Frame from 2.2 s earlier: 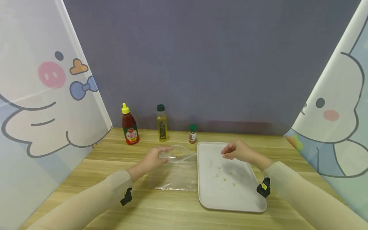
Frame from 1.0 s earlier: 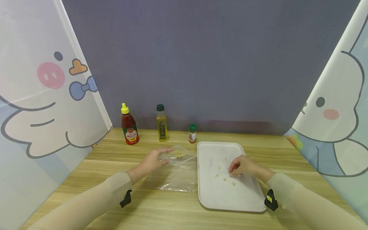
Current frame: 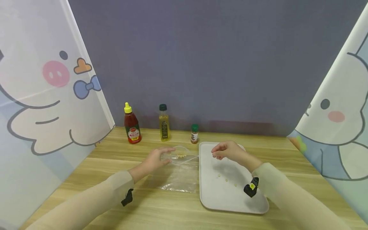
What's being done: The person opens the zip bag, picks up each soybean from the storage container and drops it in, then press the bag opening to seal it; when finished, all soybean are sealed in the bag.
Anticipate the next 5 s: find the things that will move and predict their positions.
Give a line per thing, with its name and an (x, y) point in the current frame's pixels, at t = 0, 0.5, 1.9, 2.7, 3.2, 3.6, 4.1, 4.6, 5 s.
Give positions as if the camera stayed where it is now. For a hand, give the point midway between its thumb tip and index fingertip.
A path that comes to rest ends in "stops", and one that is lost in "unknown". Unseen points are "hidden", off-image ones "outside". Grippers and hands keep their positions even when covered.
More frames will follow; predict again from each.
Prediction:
small yellow soybean: (212, 152) (189, 148) hidden hidden hidden hidden hidden hidden hidden
small yellow soybean: (221, 168) (221, 168) (221, 168) (221, 168) (219, 168) (219, 167) (211, 150) (194, 147) (184, 148)
right hand: (213, 156) (190, 152) (214, 154) (222, 171) (222, 171) (221, 171) (212, 155) (194, 150) (182, 152)

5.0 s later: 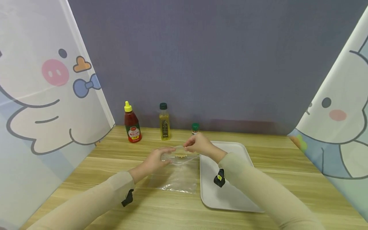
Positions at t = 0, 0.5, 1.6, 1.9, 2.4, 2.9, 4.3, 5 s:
small yellow soybean: (220, 175) (220, 175) (220, 175) (220, 175) (219, 174) (216, 166) (185, 146) hidden
right hand: (183, 151) (188, 149) (221, 171) (221, 178) (221, 179) (218, 171) (184, 149) (210, 154)

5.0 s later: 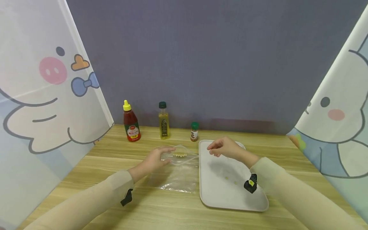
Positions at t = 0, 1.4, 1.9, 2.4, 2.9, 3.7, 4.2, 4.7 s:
small yellow soybean: (226, 178) (225, 176) (220, 165) (206, 155) (187, 149) hidden hidden hidden
right hand: (210, 153) (227, 181) (222, 170) (208, 160) (186, 152) (191, 151) (212, 153) (230, 161)

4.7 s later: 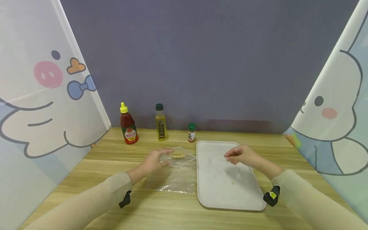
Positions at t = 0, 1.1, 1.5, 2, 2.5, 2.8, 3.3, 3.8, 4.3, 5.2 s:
small yellow soybean: (233, 183) (233, 183) (226, 172) (204, 152) (185, 148) (178, 148) (176, 153) hidden hidden hidden
left hand: (171, 160) (171, 160) (171, 160) (170, 160) (170, 160) (170, 160) (170, 160) (170, 159) (170, 157) (167, 148)
right hand: (227, 161) (236, 191) (229, 178) (205, 156) (184, 151) (177, 152) (176, 157) (188, 146) (194, 155) (193, 149)

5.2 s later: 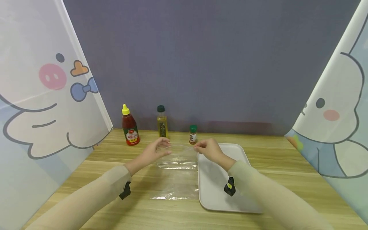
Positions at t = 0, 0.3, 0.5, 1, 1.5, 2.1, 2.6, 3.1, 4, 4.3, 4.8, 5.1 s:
left hand: (169, 149) (164, 149) (161, 148) (158, 144) (158, 143) (158, 145) (183, 145) (189, 149) (181, 149) (177, 148) (170, 148) (165, 148)

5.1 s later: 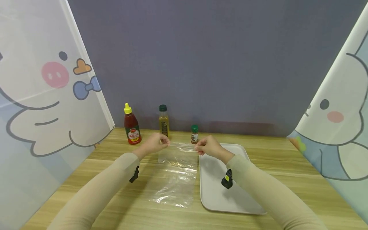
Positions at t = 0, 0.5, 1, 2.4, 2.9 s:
left hand: (167, 147) (161, 148) (158, 148) (159, 152) (157, 153)
right hand: (195, 152) (195, 152) (193, 152) (186, 154) (187, 152)

